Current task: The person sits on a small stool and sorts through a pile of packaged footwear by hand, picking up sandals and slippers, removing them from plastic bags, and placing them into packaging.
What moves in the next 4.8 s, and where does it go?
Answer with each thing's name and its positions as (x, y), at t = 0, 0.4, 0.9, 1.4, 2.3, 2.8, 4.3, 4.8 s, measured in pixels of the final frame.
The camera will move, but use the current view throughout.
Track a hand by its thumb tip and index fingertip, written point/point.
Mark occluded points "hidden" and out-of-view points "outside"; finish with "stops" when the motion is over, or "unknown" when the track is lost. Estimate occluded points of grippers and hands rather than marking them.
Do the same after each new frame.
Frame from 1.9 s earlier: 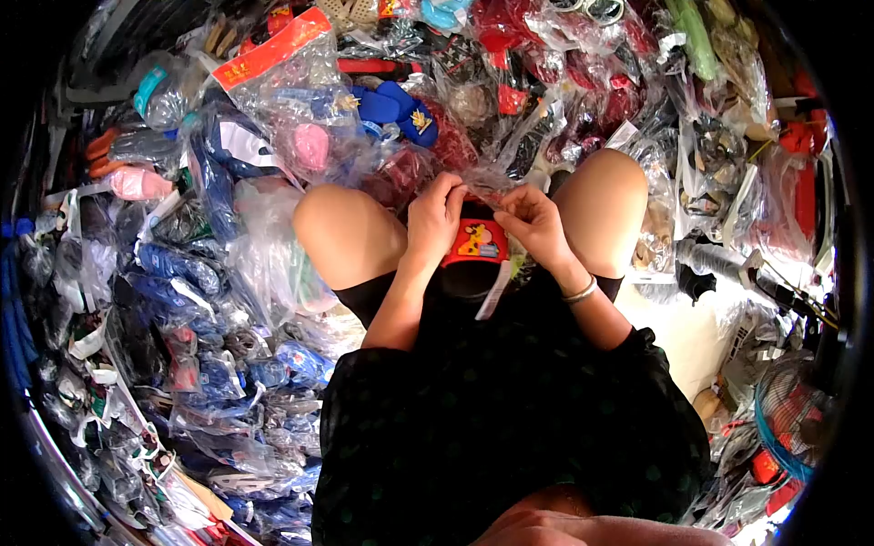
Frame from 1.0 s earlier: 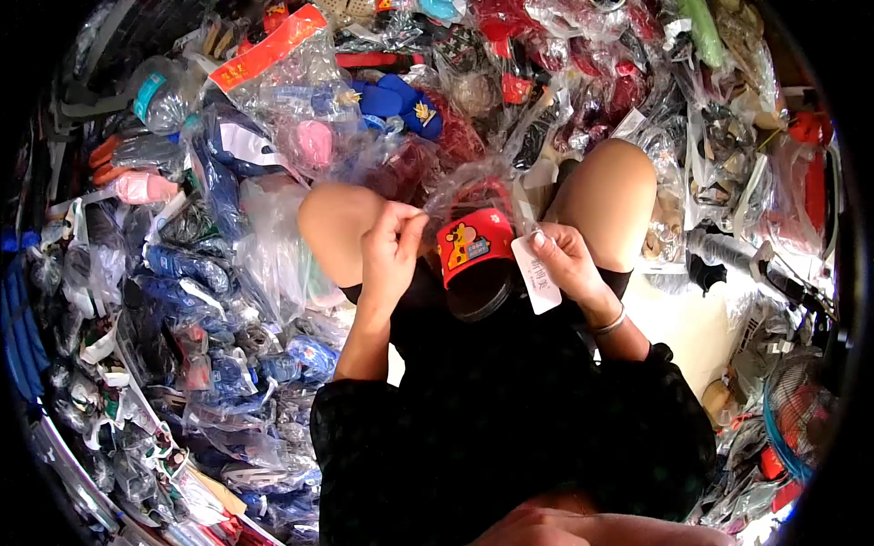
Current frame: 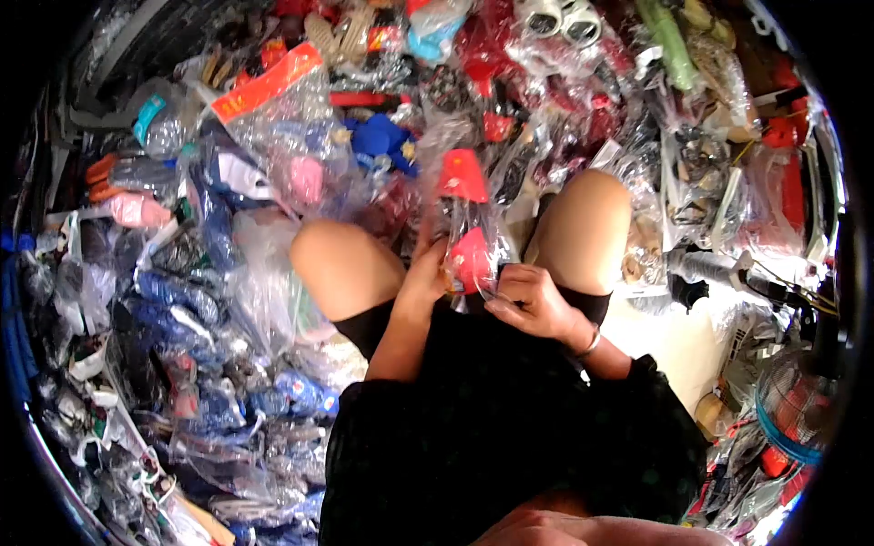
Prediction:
red and black cartoon slippers in clear bag: (466, 218) (479, 162) hidden hidden hidden hidden hidden hidden
dark blue slipper with yellow cartoon: (366, 138) (366, 138) (366, 138) (366, 138) (353, 139) (360, 151) (461, 220) (426, 156)
dark blue slipper with yellow cartoon: (399, 147) (399, 147) (399, 147) (397, 141) (407, 155) (462, 123) (508, 250) (464, 211)
clear plastic bag with orange header: (288, 131) (288, 131) (288, 131) (288, 129) (263, 100) (284, 90) (272, 133) (352, 150)
left hand: (449, 239)/(437, 210) (505, 226)/(449, 175) (396, 222)/(383, 199) (397, 151)/(389, 140) (327, 132)/(314, 116) (334, 140)/(326, 140) (263, 214)/(239, 209) (384, 260)/(354, 233)
right hand: (491, 304)/(507, 288) (520, 234)/(531, 196) outside (543, 74)/(536, 65) (406, 155)/(406, 160) (466, 135)/(466, 133) (509, 249)/(490, 236) (470, 203)/(450, 202)

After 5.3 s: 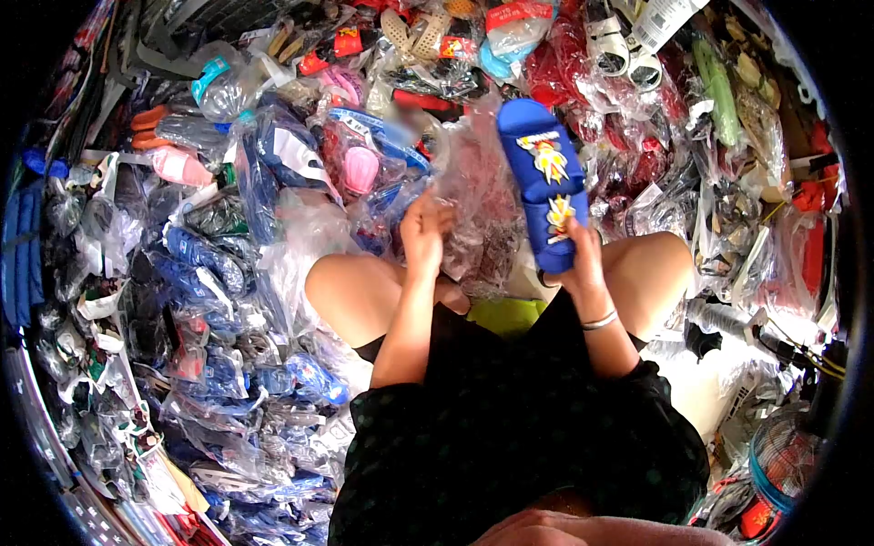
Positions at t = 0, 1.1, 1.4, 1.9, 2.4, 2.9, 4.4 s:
dark blue slipper with yellow cartoon: (538, 154) (503, 150) (479, 148) (454, 155) (490, 122) (509, 121) (543, 134)
dark blue slipper with yellow cartoon: (556, 222) (518, 198) (503, 194) (487, 191) (503, 180) stops
clear plastic bag with orange header: (471, 171) (465, 119) (442, 138) (434, 152) (495, 116) (498, 124) (520, 179)
left hand: (433, 203)/(435, 189) (516, 267)/(524, 232) (541, 279)/(556, 251) (524, 273)/(537, 250) (539, 299)/(548, 280) (536, 335)/(553, 287) (528, 282)/(522, 288)
right hand: (566, 220)/(552, 207) (530, 206)/(525, 197) (505, 195)/(518, 181) (494, 201)/(507, 178) (521, 182)/(503, 177) (514, 190)/(510, 174) (522, 183)/(512, 171)

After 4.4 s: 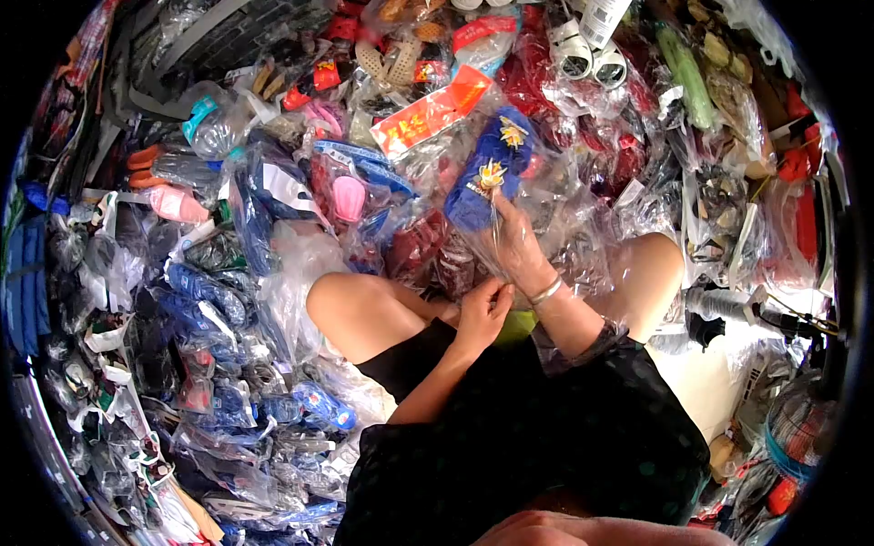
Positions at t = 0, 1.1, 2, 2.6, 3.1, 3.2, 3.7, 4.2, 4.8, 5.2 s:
dark blue slipper with yellow cartoon: (507, 145) (489, 170) (496, 182) (501, 207) (437, 201) (396, 170) (335, 31) (327, 32) stops
dark blue slipper with yellow cartoon: (478, 190) (449, 219) (446, 216) (469, 265) (441, 253) (407, 217) (337, 50) stops
clear plastic bag with orange header: (494, 191) (473, 203) (477, 213) (454, 212) (412, 216) (369, 189) (314, 40) (308, 46) stops
light blue slippers in clear bag: (366, 167) (366, 167) (366, 167) (366, 167) (366, 167) (366, 167) (366, 167) (366, 167) (366, 139) (361, 154)
left hand: (511, 289)/(507, 296) (450, 247)/(450, 234) (419, 254)/(426, 253) (407, 256)/(416, 233) (396, 240)/(404, 229) (357, 204)/(370, 193) (307, 79)/(317, 82) (385, 161)/(360, 180) (388, 181)/(381, 180) (404, 174)/(376, 191)
right hand: (494, 194)/(485, 184) (544, 235)/(533, 218) (545, 200)/(542, 194) (531, 198)/(543, 194) (537, 219)/(537, 203) (551, 228)/(550, 216) (560, 216)/(558, 212) (552, 220)/(550, 217) (556, 232)/(555, 229) (546, 231)/(546, 229)

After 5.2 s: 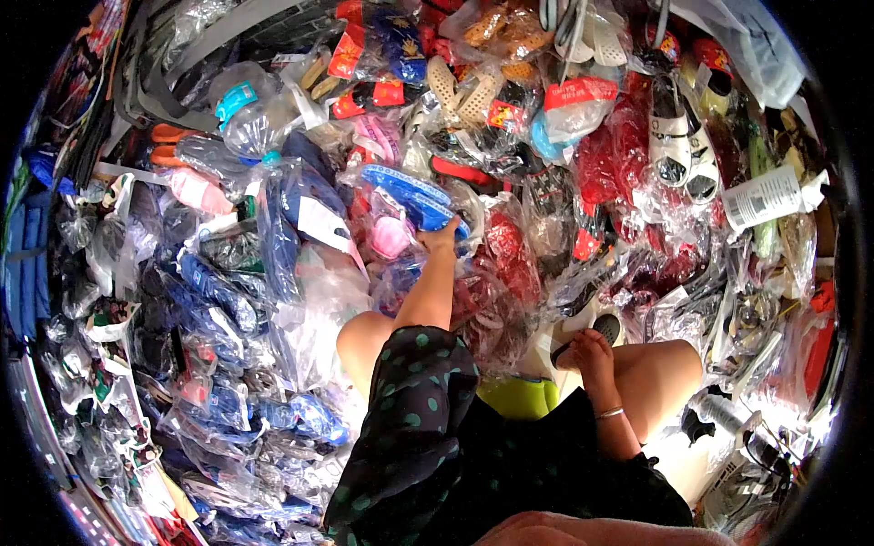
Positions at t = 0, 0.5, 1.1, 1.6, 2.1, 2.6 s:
light blue slippers in clear bag: (414, 199) (412, 193) (359, 149) (284, 73) stops
left hand: (453, 221)/(419, 231) (446, 212)/(418, 218) (378, 183)/(349, 187) (280, 129)/(256, 132) (408, 239)/(404, 210) (370, 254)/(365, 233)
right hand: (587, 337)/(587, 334) (580, 330)/(580, 325) (576, 330)/(576, 324) (581, 329)/(580, 324) (575, 333)/(574, 329) (572, 342)/(570, 338)

